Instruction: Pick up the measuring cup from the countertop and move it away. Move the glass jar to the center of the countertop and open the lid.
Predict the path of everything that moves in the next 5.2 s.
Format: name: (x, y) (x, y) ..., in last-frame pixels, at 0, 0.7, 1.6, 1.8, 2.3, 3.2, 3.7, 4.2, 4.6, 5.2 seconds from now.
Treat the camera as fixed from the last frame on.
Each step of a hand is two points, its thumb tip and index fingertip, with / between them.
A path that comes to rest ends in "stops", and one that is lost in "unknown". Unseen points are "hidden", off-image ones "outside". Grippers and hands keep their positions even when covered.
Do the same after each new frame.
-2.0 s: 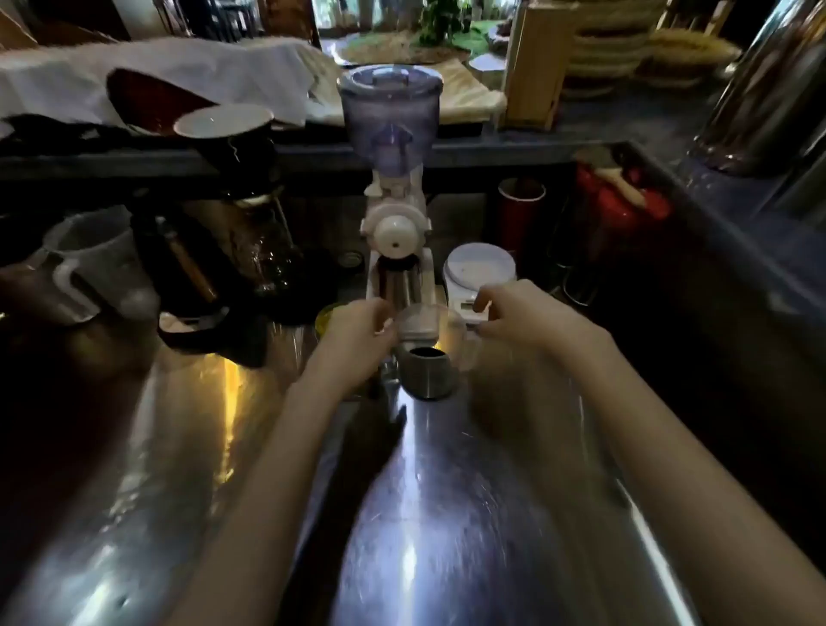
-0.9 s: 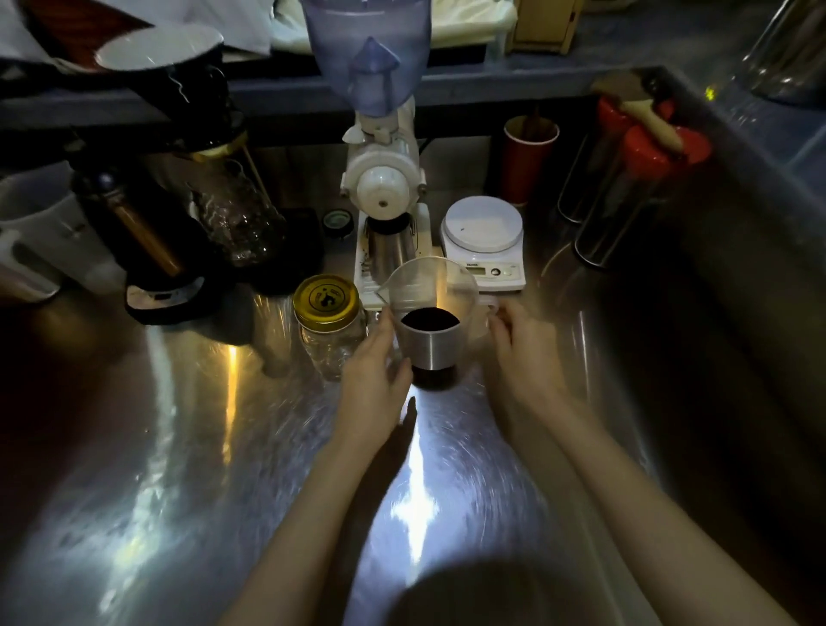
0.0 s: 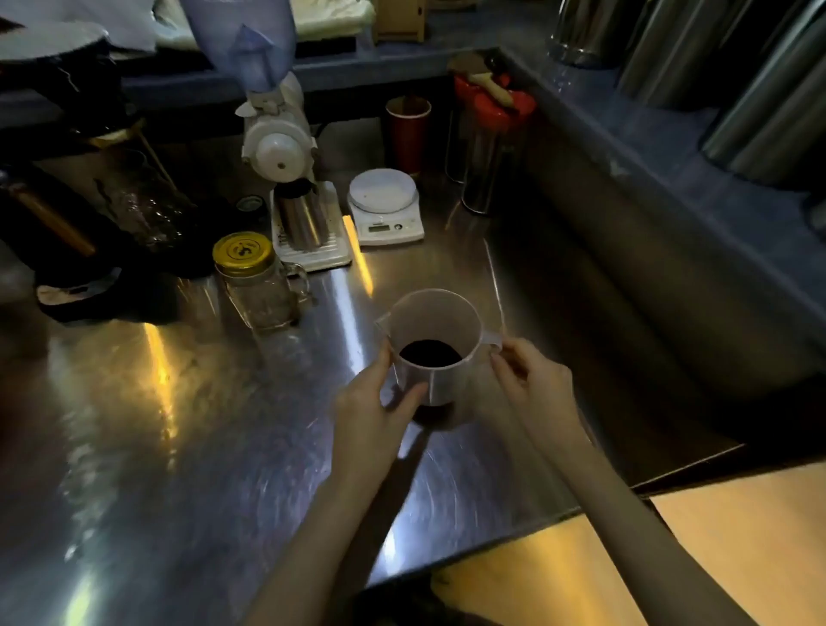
clear plastic measuring cup: (432, 345) (426, 360) stops
glass jar with handle: (259, 289) (259, 289) (259, 289) (259, 289) (260, 290) (278, 382) (289, 411) (287, 411) (271, 405) (278, 397)
gold metal jar lid: (243, 252) (243, 252) (243, 252) (243, 252) (249, 255) (263, 333) (276, 365) (272, 367) (243, 376) (225, 294)
left hand: (423, 385)/(393, 328) (416, 396)/(392, 343) (288, 303)/(268, 268) (252, 302)/(202, 254) (273, 303)/(244, 281) (279, 395)/(249, 358) (294, 424)/(261, 392) (296, 421)/(241, 366) (296, 410)/(230, 351) (295, 413)/(265, 369)
right hand: (490, 361)/(485, 344) (480, 369)/(477, 362) (397, 247)/(396, 243) (329, 248)/(324, 231) (294, 270)/(299, 270) (314, 354)/(313, 345) (330, 379)/(329, 370) (329, 370)/(319, 351) (255, 409)/(239, 333) (240, 315)/(234, 262)

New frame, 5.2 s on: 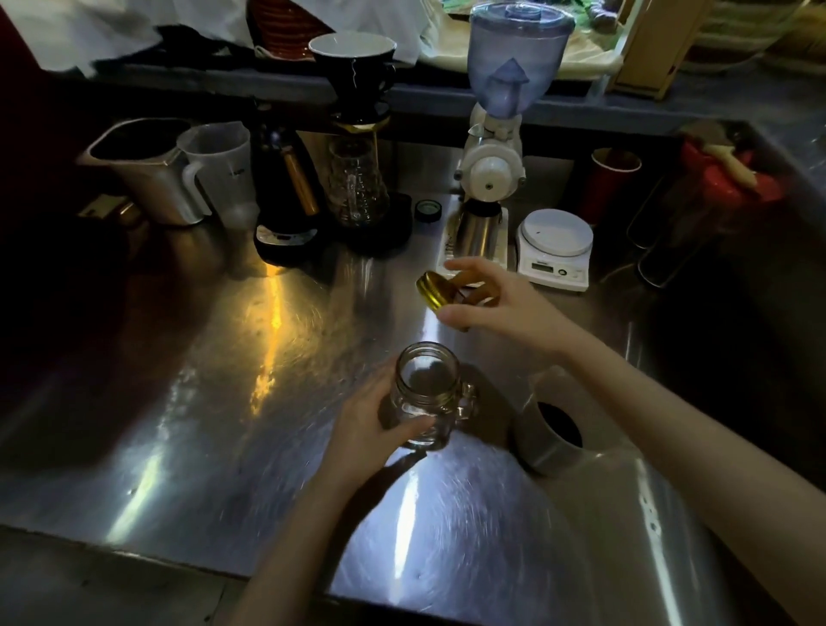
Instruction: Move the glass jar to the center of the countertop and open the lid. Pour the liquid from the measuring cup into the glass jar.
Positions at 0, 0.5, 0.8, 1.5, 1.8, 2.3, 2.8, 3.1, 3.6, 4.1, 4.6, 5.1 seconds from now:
clear plastic measuring cup: (568, 421) (568, 421) (568, 421) (568, 421) (568, 421) (568, 421) (568, 421) (568, 421) (568, 421) (568, 421) (569, 423) (554, 404)
glass jar with handle: (427, 396) (428, 393) (429, 391) (430, 390) (429, 388) (431, 393) (442, 410) stops
gold metal jar lid: (440, 293) (469, 344) (473, 360) (485, 377) stops
left hand: (439, 419)/(423, 365) (435, 419)/(413, 364) (432, 421)/(412, 363) (444, 423)/(395, 347) (484, 424)/(411, 362) (453, 432)/(419, 364) (418, 443)/(450, 378) (438, 438)/(417, 357) (456, 452)/(436, 432) (415, 427)/(415, 409) (409, 408)/(415, 407) (408, 398)/(428, 425)
right hand: (437, 313)/(438, 263) (482, 371)/(457, 329) (484, 387)/(460, 345) (450, 336)/(438, 329) (430, 308)/(411, 349) (458, 315)/(437, 364) (492, 380)/(452, 398) (486, 394)/(472, 382) (460, 427)/(454, 382) (467, 454)/(479, 399) (637, 410)/(628, 406) (600, 406)/(594, 432)

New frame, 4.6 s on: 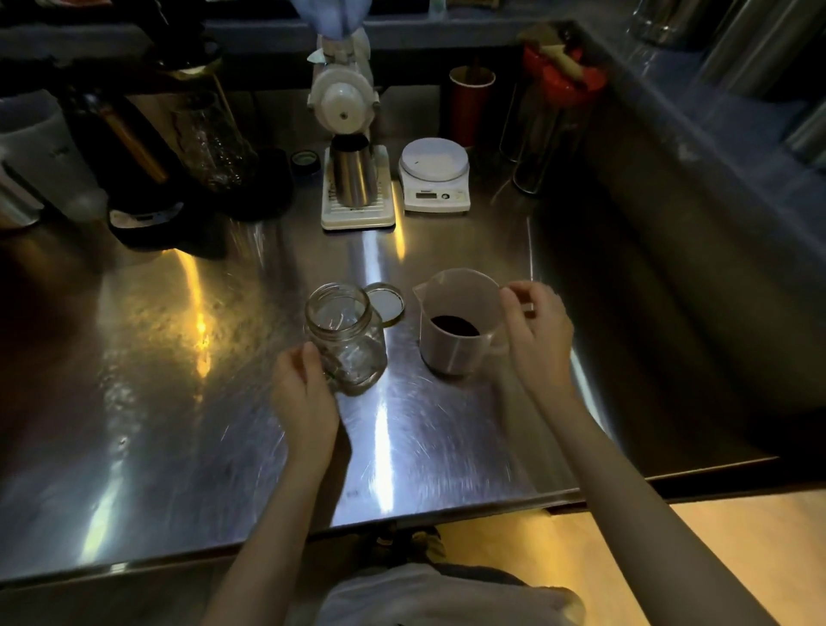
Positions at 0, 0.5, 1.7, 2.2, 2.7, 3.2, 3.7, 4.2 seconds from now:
clear plastic measuring cup: (458, 321) (447, 311) (359, 77) (331, 84) (329, 87) (336, 85) (340, 88) (339, 93)
glass jar with handle: (346, 338) (345, 337) (324, 212) (328, 227) (339, 226) (347, 230) stops
left hand: (306, 346)/(315, 346) (305, 339)/(329, 357) (267, 163)/(270, 214) (267, 187)/(282, 232) (280, 190)/(291, 232) (289, 193)/(303, 232) stops
right hand: (504, 290)/(499, 290) (481, 299)/(479, 322) outside/(386, 11) (280, 13)/(352, 18) (278, 27)/(341, 27) (281, 29)/(354, 40) (284, 43)/(356, 53) (284, 52)/(356, 63)

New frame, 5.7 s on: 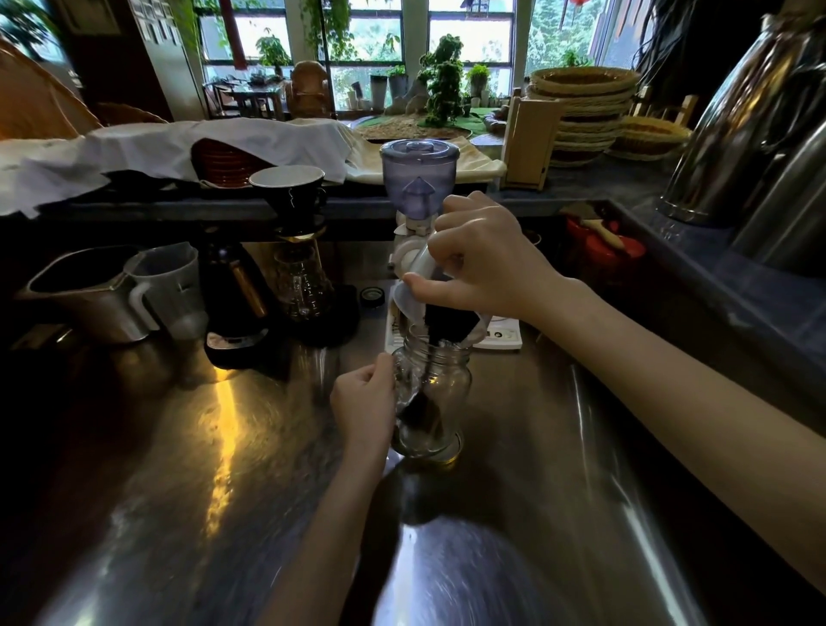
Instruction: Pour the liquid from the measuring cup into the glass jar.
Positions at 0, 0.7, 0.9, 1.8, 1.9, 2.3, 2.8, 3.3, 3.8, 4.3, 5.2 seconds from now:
clear plastic measuring cup: (447, 284) (449, 281) (449, 281) (451, 279) (451, 279) (451, 277) (449, 274) (451, 277) (444, 258) (445, 256) (446, 251)
right hand: (405, 269)/(458, 278) (407, 275)/(459, 283) (404, 275)/(455, 281) (407, 276)/(458, 287) (408, 274)/(459, 285) (408, 275)/(458, 284) (408, 279)/(462, 285) (423, 248)/(457, 277) (434, 241)/(466, 274) (435, 241)/(465, 273) (438, 251)/(470, 281)

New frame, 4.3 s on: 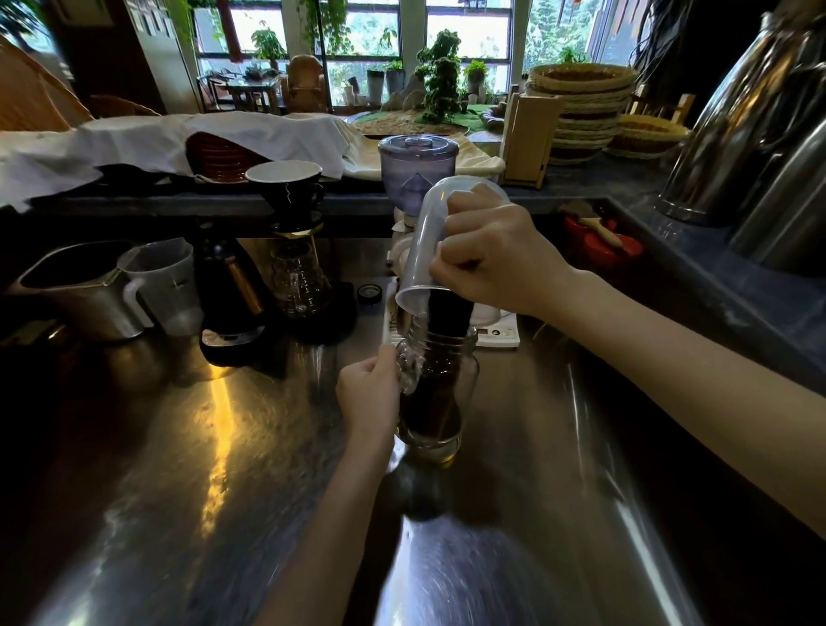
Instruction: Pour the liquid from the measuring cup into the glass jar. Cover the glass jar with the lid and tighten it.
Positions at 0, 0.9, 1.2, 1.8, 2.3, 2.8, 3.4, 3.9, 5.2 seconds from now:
clear plastic measuring cup: (445, 253) (447, 248) (447, 250) (476, 325) (496, 391) (497, 404) stops
glass jar with handle: (436, 386) (435, 384) (435, 384) (427, 416) (414, 441) (432, 465) (425, 471) (427, 470) (423, 484)
left hand: (391, 348)/(399, 388) (390, 348)/(399, 381) (390, 348)/(399, 381) (384, 390)/(392, 407) (360, 433)/(380, 443) (392, 448)/(407, 458) (381, 452)/(402, 463) (432, 499)/(400, 420) (440, 498)/(412, 431)
right hand: (435, 238)/(466, 270) (439, 248)/(470, 279) (438, 250)/(470, 282) (509, 277)/(513, 310) (535, 369)/(535, 376) (534, 392)/(530, 399) (543, 380)/(533, 389) (424, 380)/(411, 369) (428, 474)/(445, 429)

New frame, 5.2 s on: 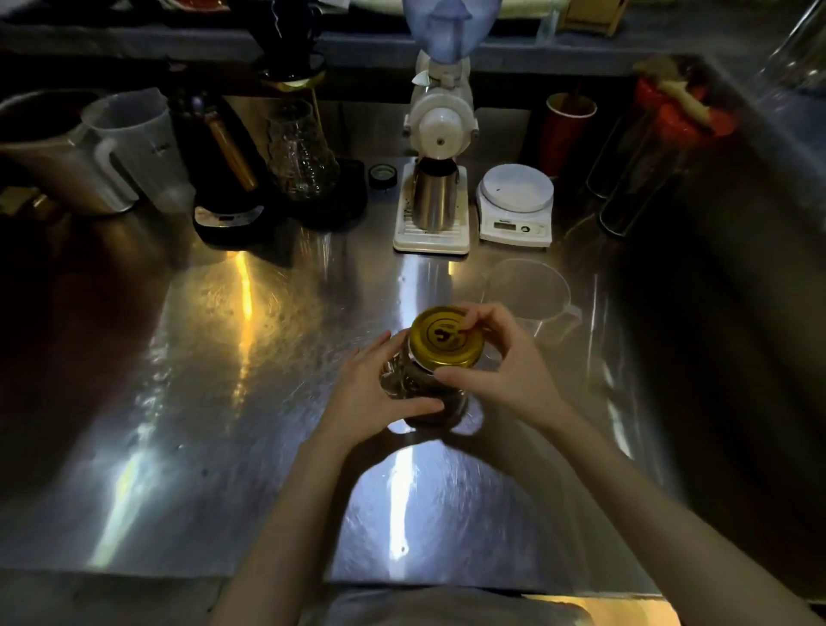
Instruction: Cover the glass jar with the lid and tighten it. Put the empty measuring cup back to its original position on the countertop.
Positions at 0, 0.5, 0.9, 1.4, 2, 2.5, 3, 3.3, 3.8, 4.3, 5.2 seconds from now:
glass jar with handle: (431, 385) (430, 388) (432, 388) (428, 386) (432, 387) (435, 387) (430, 373) (412, 301) (397, 266) stops
gold metal jar lid: (447, 337) (437, 348) (436, 349) (433, 349) (435, 348) (436, 348) (431, 334) (413, 261) (396, 231) (396, 226) (399, 223)
left hand: (448, 401)/(422, 331) (448, 401)/(424, 329) (440, 398)/(419, 332) (447, 402)/(428, 330) (447, 406)/(423, 332) (443, 407)/(402, 325) (410, 371)/(406, 367) (395, 292)/(384, 298) (378, 255)/(369, 261) (379, 253)/(369, 255) (492, 323)/(482, 286)
right hand: (437, 377)/(460, 331) (418, 385)/(453, 316) (413, 383)/(459, 332) (406, 378)/(437, 300) (423, 383)/(443, 300) (471, 326)/(469, 322) (463, 321)/(443, 344) (443, 250)/(429, 280) (422, 220)/(406, 244) (418, 217)/(415, 241) (570, 333)/(574, 309)

